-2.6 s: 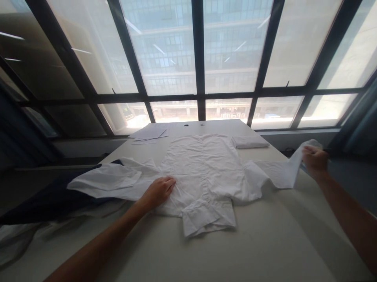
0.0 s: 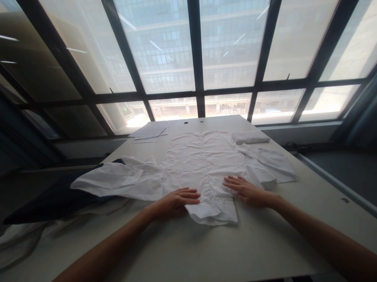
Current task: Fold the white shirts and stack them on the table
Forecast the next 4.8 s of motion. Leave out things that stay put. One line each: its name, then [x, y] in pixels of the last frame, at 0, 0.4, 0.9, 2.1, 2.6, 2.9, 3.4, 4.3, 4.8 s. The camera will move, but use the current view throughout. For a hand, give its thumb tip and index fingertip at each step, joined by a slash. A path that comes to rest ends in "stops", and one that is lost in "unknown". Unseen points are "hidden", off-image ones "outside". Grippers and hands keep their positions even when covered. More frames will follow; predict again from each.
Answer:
left hand: [190, 208]/[202, 203] [195, 208]/[203, 200] [191, 189]/[183, 197] [200, 212]/[208, 199] [219, 195]/[227, 189] [218, 197]/[227, 188] [209, 201]/[218, 188] [209, 200]/[218, 189] [191, 166]/[192, 162]
right hand: [238, 196]/[222, 185] [233, 202]/[219, 199] [226, 187]/[231, 191] [224, 195]/[223, 197] [211, 179]/[204, 169] [206, 191]/[204, 177] [217, 190]/[215, 180] [246, 137]/[247, 141] [196, 147]/[195, 148]

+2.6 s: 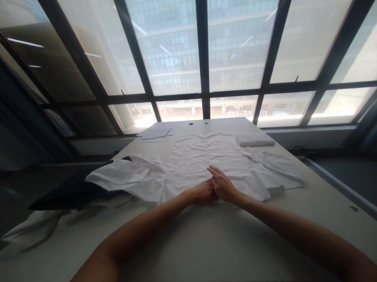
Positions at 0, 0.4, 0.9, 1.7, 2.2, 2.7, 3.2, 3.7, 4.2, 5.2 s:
white long-sleeved shirt: [209, 163] [209, 163] [209, 163] [209, 166] [208, 170] [208, 171] [210, 169] stops
left hand: [221, 195]/[229, 190] [220, 197]/[229, 189] [210, 200]/[220, 189] [211, 200]/[219, 190] [194, 166]/[195, 162] [190, 167]/[187, 162] [188, 153]/[188, 151] [182, 141]/[182, 139] [177, 147]/[175, 144] [202, 156]/[202, 153]
right hand: [213, 179]/[206, 169] [208, 191]/[206, 177] [219, 191]/[217, 180] [250, 139]/[251, 143] [199, 148]/[199, 149] unknown

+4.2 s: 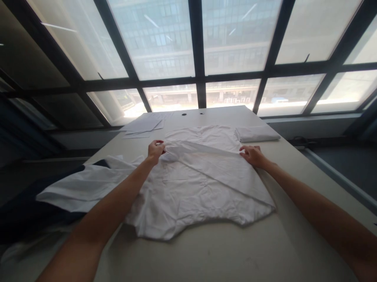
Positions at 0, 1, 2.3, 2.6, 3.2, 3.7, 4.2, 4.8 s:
white long-sleeved shirt: [203, 171] [205, 170] [205, 170] [206, 174] [203, 178] [195, 183] [188, 188] [204, 179]
left hand: [166, 145]/[163, 141] [195, 156]/[195, 151] [188, 149]/[185, 144] [189, 153]/[186, 146] [147, 165]/[149, 157] [122, 200]/[122, 185] [131, 159]/[130, 171] [203, 188]/[211, 175]
right hand: [241, 153]/[240, 151] [245, 175]/[246, 164] [233, 174]/[234, 163] [236, 181]/[235, 169] [237, 181]/[236, 171] [213, 174]/[211, 167] [167, 177]/[165, 173] [220, 131]/[221, 127]

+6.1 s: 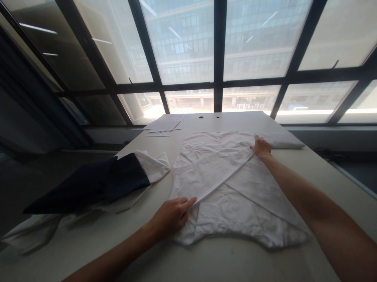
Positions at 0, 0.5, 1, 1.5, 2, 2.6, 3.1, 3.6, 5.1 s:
left hand: [183, 214]/[197, 200] [187, 216]/[196, 200] [206, 181]/[209, 170] [203, 179]/[205, 169] [197, 175]/[200, 168] [202, 184]/[207, 173] [202, 192]/[207, 179] unknown
right hand: [252, 144]/[256, 138] [229, 155]/[231, 149] [233, 154]/[237, 148] [248, 147]/[251, 145] [252, 141]/[253, 141] [226, 155]/[227, 148] [235, 153]/[236, 147] [268, 160]/[267, 156] [262, 174]/[256, 161]

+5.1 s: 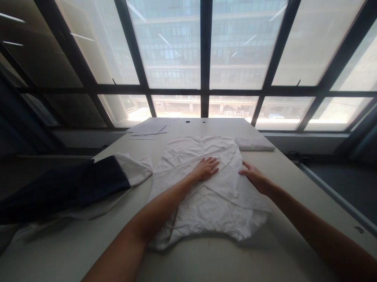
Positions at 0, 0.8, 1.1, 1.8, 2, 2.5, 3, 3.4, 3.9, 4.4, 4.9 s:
white long-sleeved shirt: [206, 185] [198, 186] [198, 186] [197, 185] [197, 185] [197, 184] [197, 184] [196, 180] [193, 180] [191, 178] [190, 175]
left hand: [219, 169]/[220, 162] [211, 158]/[214, 155] [211, 158]/[213, 159] [212, 169]/[212, 161] [219, 195]/[220, 180] [217, 219]/[222, 215] [228, 220]/[239, 208] [228, 222]/[238, 208] [228, 223]/[237, 207] [224, 216]/[234, 212] [223, 204]/[229, 197]
right hand: [238, 173]/[234, 162] [212, 184]/[210, 170] [218, 177]/[213, 173] [219, 175]/[219, 166] [219, 175]/[219, 166] [218, 176]/[218, 167] [217, 167]/[216, 160] [213, 152]/[214, 147] [211, 145]/[214, 141] [210, 139]/[214, 136] [209, 142]/[210, 139]

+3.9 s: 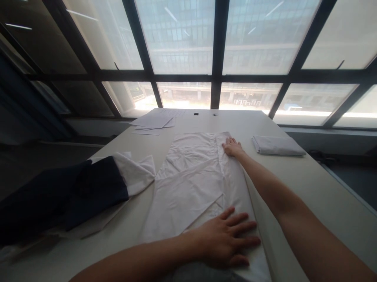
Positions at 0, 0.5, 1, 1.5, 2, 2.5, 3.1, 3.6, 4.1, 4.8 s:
white long-sleeved shirt: [201, 188] [199, 184] [199, 184] [199, 187] [201, 188] [200, 188] [200, 189] [203, 195] [202, 194] [218, 195]
left hand: [251, 268]/[262, 242] [243, 250]/[256, 244] [242, 233]/[249, 223] [227, 198]/[229, 190] [231, 206]/[232, 191] [230, 208]/[226, 188] [230, 208]/[225, 187] [201, 208]/[207, 193] [162, 198]/[160, 192] [201, 191]/[202, 170]
right hand: [223, 144]/[227, 139] [222, 136]/[227, 132] [222, 141]/[222, 137] [218, 163]/[214, 157] [217, 150]/[220, 144] [213, 138]/[216, 135] [222, 172]/[222, 163] [224, 190]/[218, 176] [224, 187]/[220, 174] [224, 186]/[220, 174]

